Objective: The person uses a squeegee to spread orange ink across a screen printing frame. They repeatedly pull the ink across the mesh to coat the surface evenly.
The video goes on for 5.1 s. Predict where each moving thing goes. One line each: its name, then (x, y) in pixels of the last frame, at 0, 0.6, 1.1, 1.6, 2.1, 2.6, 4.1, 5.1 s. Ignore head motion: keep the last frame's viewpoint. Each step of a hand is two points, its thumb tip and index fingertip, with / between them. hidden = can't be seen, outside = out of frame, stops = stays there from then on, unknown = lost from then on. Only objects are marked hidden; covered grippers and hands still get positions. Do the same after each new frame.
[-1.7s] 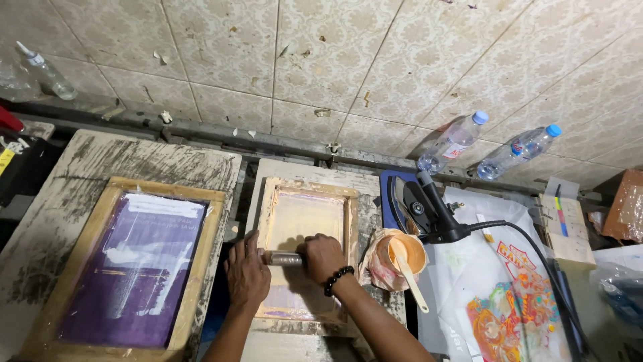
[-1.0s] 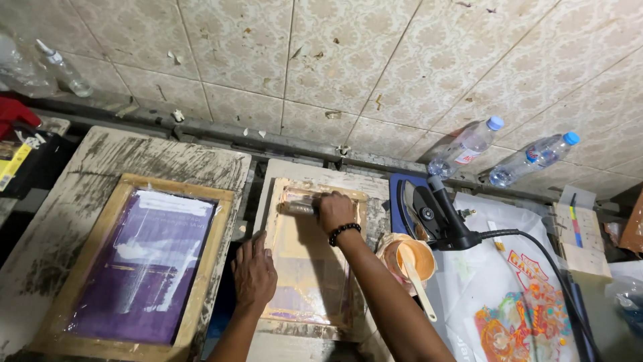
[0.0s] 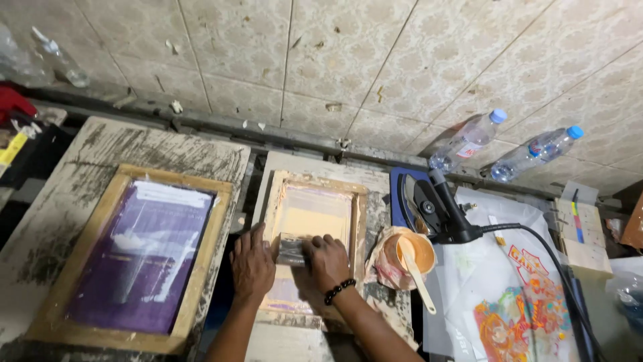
small metal-handled squeegee: (299, 250) (320, 217) (298, 263) (301, 246) (320, 202) (315, 228) (299, 214) (305, 251)
right hand: (304, 256)/(304, 244) (326, 212)/(328, 214) (306, 267)/(310, 264) (312, 246)/(305, 240) (331, 200)/(325, 196) (325, 231)/(325, 227) (308, 211)/(302, 208) (317, 244)/(309, 247)

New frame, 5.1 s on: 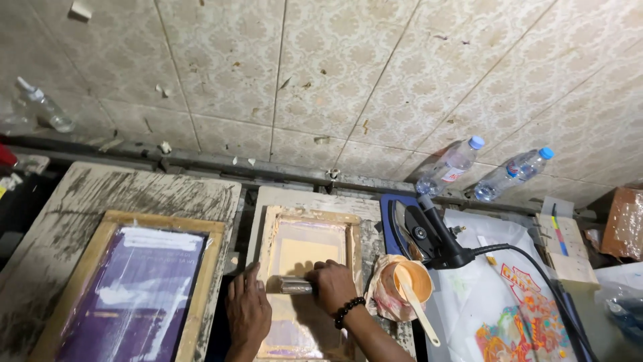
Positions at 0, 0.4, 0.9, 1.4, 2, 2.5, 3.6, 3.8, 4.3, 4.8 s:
small metal-handled squeegee: (303, 287) (303, 242) (302, 262) (306, 247) (299, 282) (299, 277) (310, 294) (303, 251) (307, 240) (297, 305)
right hand: (315, 278)/(308, 282) (312, 240)/(310, 239) (311, 258)/(307, 256) (316, 242)/(308, 241) (310, 280)/(305, 278) (305, 279)/(300, 266) (320, 298)/(319, 293) (315, 256)/(312, 254) (316, 238)/(315, 239) (304, 303)/(302, 298)

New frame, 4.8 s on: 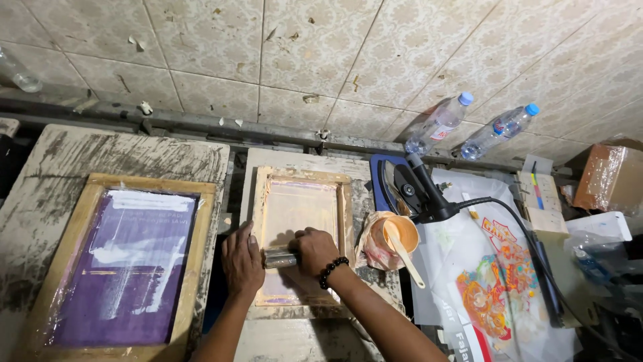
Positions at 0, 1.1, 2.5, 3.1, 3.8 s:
small metal-handled squeegee: (288, 258) (285, 200) (296, 208) (296, 213) (303, 197)
right hand: (295, 256)/(293, 252) (295, 197)/(291, 199) (307, 205)/(306, 204) (307, 214)/(299, 204) (314, 194)/(314, 192)

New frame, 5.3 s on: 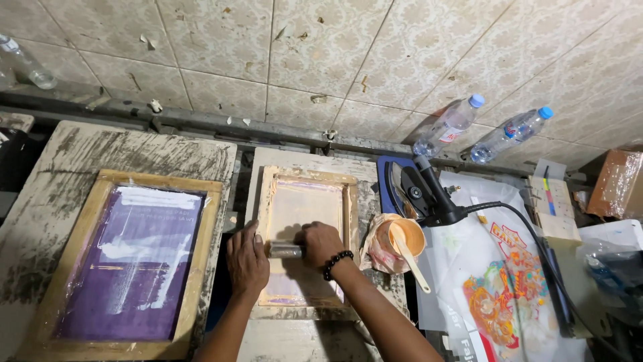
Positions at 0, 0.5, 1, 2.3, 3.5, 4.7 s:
small metal-handled squeegee: (294, 250) (299, 218) (309, 193) (299, 254) (305, 211) (300, 261)
right hand: (302, 244)/(301, 246) (309, 224)/(304, 207) (323, 192)/(313, 187) (307, 251)/(301, 247) (312, 211)/(310, 210) (308, 262)/(308, 259)

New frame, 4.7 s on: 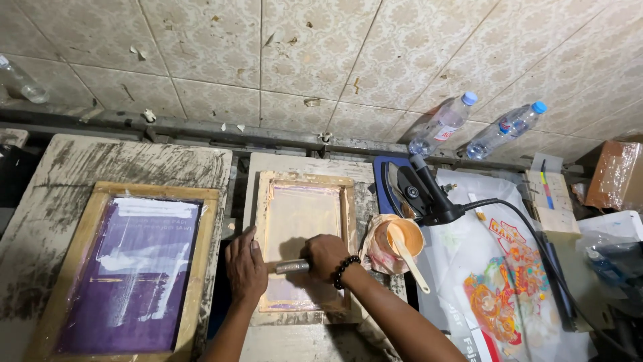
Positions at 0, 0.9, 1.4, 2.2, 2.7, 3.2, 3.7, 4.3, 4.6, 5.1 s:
small metal-handled squeegee: (299, 265) (298, 209) (304, 268) (299, 271) (300, 219) (300, 201) (300, 218) (297, 253) (291, 233) (297, 202)
right hand: (307, 266)/(307, 263) (304, 209)/(300, 207) (315, 273)/(318, 270) (304, 281)/(308, 268) (306, 228)/(304, 209) (309, 196)/(309, 202) (312, 218)/(303, 213) (304, 244)/(306, 249) (302, 249)/(297, 225) (304, 202)/(306, 200)

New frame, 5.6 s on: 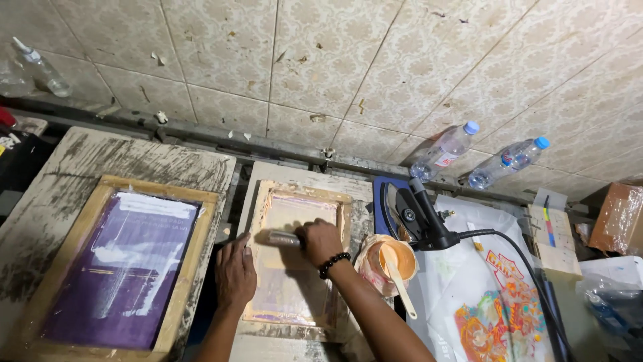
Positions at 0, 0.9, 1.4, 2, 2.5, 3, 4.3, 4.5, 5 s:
small metal-handled squeegee: (292, 239) (285, 260) (285, 242) (301, 214) (295, 242) (296, 255) (289, 261) (303, 236) (282, 258)
right hand: (300, 238)/(302, 239) (294, 257)/(289, 253) (294, 250)/(293, 234) (309, 215)/(305, 209) (308, 237)/(298, 232) (304, 248)/(298, 247) (295, 257)/(293, 256) (314, 231)/(304, 227) (287, 258)/(288, 254)

